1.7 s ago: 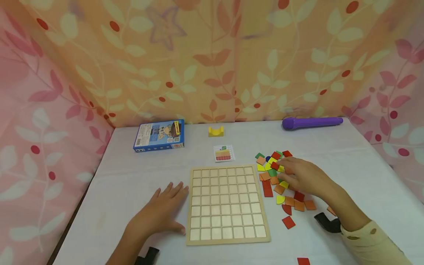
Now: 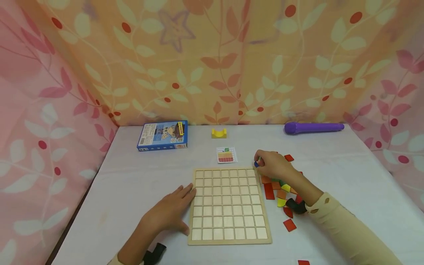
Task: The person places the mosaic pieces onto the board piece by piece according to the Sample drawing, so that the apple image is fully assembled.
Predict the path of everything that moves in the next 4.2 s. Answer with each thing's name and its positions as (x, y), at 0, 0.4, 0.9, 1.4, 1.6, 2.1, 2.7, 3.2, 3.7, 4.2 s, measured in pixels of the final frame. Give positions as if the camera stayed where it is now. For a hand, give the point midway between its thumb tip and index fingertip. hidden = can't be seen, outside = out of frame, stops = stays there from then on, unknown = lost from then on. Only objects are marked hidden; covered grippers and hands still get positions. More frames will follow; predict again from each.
blue semicircle tile: (256, 164) (236, 172) (217, 181) stops
right hand: (257, 166) (236, 174) (216, 184) (216, 184) (215, 185) (226, 183) (277, 179) (274, 179) (275, 178) (270, 178)

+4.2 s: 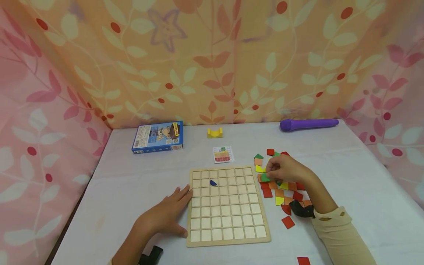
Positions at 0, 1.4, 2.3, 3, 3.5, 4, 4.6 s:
green square tile: (265, 178) (223, 181) stops
green quarter-circle tile: (279, 182) (279, 182) (279, 182) (279, 178) (278, 179) (265, 174) (230, 171)
right hand: (267, 176) (224, 179) (272, 176) (278, 180) (281, 178) (269, 172) (232, 168)

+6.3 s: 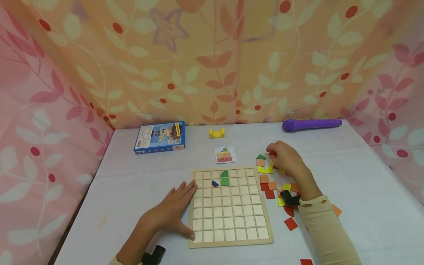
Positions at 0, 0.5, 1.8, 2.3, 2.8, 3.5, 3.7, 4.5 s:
green square tile: (280, 154) (280, 153) (239, 172) (233, 173) stops
right hand: (269, 155) (278, 156) (237, 175) (231, 176) (231, 182) (235, 178) (248, 163) (265, 162)

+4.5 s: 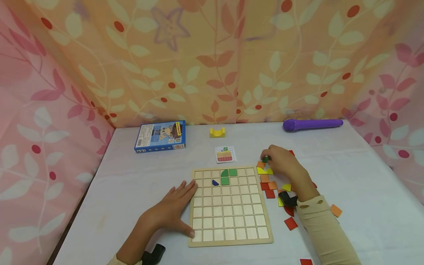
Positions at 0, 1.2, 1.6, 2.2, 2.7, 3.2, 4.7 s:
green quarter-circle tile: (266, 158) (260, 159) (242, 173) (236, 179) stops
yellow quarter-circle tile: (269, 171) hidden hidden hidden hidden hidden (245, 170)
right hand: (265, 162) (255, 164) (238, 177) (234, 183) (232, 183) (238, 177) (244, 173)

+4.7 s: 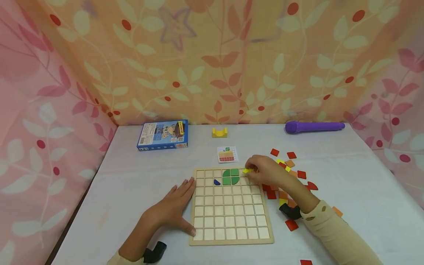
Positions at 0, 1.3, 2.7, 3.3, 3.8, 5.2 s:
yellow quarter-circle tile: (247, 171) (197, 191) (200, 191) stops
yellow square tile: (288, 169) (288, 169) hidden (283, 169) (272, 173) (210, 190)
right hand: (246, 174) (194, 192) unknown

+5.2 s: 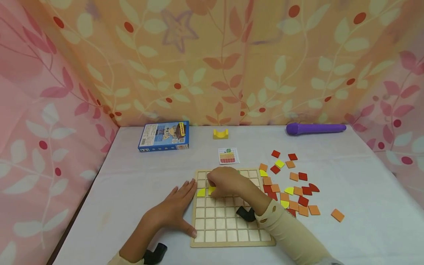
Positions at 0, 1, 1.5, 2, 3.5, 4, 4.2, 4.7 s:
yellow square tile: (263, 173) (262, 172) (262, 172) (262, 173) (228, 190) (218, 191) stops
right hand: (213, 193) (249, 178) (262, 173) (261, 173) (228, 188) (218, 190) (218, 192) (233, 186)

